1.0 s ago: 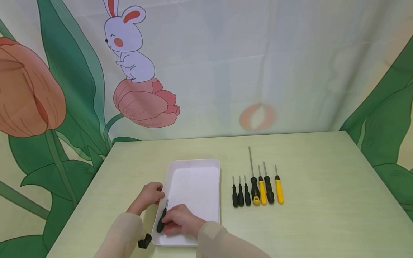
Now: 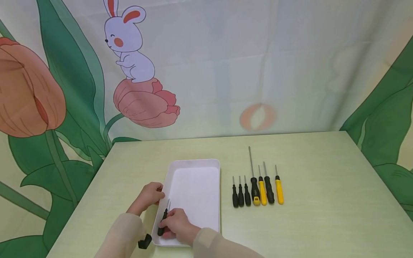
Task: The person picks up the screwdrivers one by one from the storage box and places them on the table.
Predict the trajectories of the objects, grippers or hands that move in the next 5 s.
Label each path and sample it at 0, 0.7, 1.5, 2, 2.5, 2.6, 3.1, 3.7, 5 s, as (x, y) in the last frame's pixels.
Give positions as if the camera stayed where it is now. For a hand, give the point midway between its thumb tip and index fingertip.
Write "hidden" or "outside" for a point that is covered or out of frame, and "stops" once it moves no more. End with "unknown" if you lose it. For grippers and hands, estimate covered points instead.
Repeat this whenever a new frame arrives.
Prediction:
small black screwdriver: (164, 219) (172, 211) (181, 200) (192, 195) (203, 191) (205, 191) (217, 187) (232, 182) (265, 175)
right hand: (163, 212) (170, 206) (179, 196) (188, 191) (198, 189) (199, 188) (210, 183) (224, 179) (254, 173)

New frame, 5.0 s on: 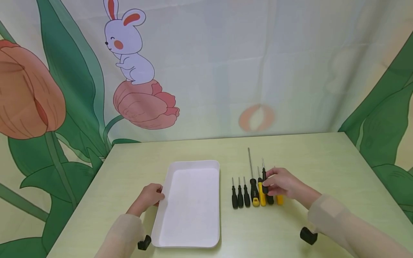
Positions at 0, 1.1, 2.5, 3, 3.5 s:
small black screwdriver: (265, 176) (284, 183) (285, 188) (285, 189) hidden
right hand: (253, 174) (271, 180) (271, 185) (271, 185) unknown

